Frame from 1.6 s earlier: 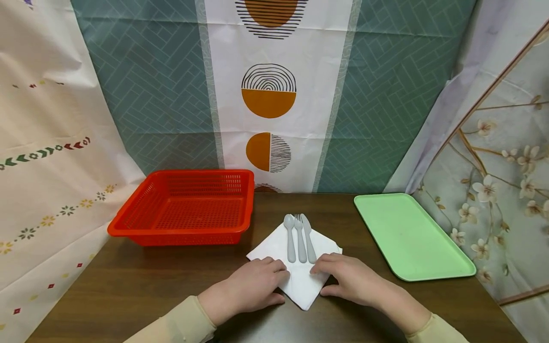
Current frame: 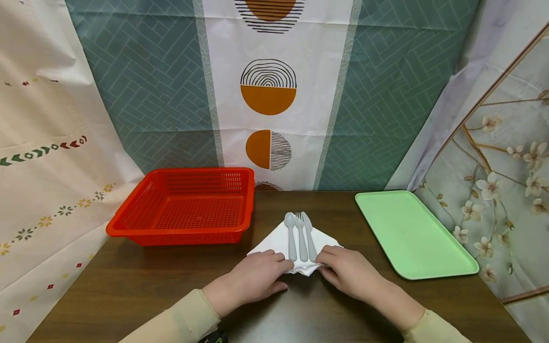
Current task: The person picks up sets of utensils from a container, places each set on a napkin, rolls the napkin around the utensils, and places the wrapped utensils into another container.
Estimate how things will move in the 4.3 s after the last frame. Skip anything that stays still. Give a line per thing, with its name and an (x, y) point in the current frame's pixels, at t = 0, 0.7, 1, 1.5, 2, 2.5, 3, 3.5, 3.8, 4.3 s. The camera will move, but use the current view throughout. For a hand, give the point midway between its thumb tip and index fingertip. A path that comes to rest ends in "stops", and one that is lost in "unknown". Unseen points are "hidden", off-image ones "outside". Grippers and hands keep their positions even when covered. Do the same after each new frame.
left hand: (284, 281) (276, 259) (276, 254) (277, 247) (276, 245) (279, 244) (297, 256) (303, 268) stops
right hand: (316, 269) (321, 260) (319, 256) (317, 252) (316, 252) (317, 251) (317, 250) (318, 250) (319, 252) (321, 258)

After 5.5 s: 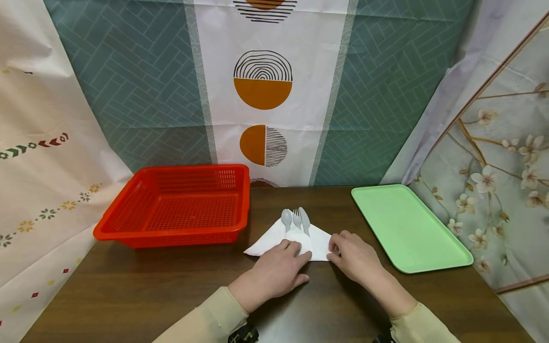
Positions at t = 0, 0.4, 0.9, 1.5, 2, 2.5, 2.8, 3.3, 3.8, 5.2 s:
right hand: (329, 257) (329, 250) (331, 254) (331, 257) (331, 257) (325, 247) (324, 241) (321, 256) (320, 254) (310, 252)

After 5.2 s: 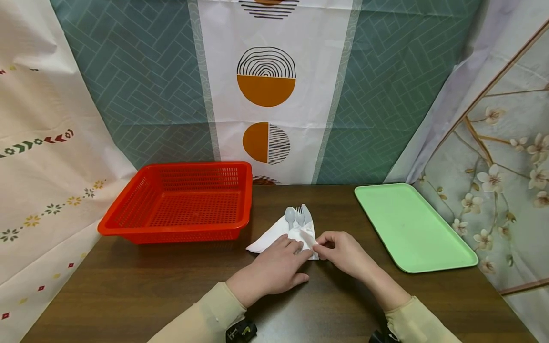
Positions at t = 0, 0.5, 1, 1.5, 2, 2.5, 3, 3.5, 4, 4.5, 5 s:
left hand: (308, 266) (306, 251) (301, 255) (292, 257) (291, 257) (290, 259) (291, 258) (292, 263) stops
right hand: (312, 250) (310, 251) (308, 256) (308, 255) (307, 253) (306, 255) (308, 260) (307, 257) stops

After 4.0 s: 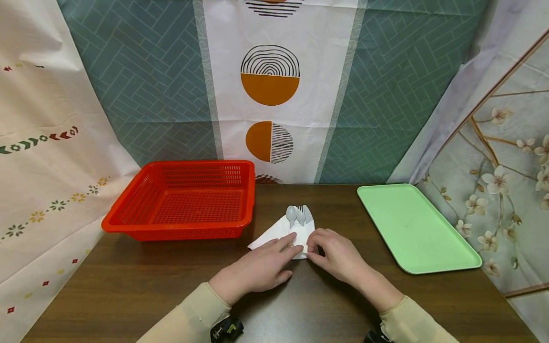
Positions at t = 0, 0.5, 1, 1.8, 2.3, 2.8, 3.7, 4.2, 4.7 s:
left hand: (294, 261) (292, 264) (292, 263) (293, 264) (292, 264) (289, 259) (265, 250) stops

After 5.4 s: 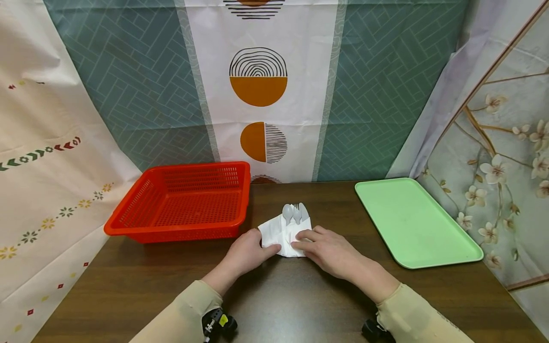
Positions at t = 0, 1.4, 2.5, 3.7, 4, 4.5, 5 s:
white paper napkin: (288, 236) (297, 235) stops
left hand: (269, 247) (285, 243) (293, 245) (293, 250) (294, 251) (295, 257) (292, 257)
right hand: (296, 250) (305, 254) (304, 265) (314, 262) (312, 250) (310, 257) (310, 259)

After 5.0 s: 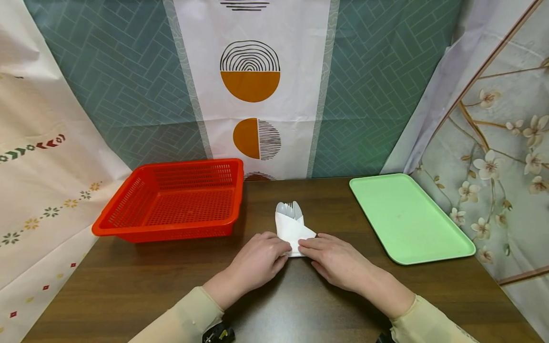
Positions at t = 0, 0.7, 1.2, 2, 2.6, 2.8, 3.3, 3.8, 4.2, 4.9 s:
left hand: (286, 256) (292, 259) (294, 260) (290, 258) (285, 263) (282, 256) (277, 245) stops

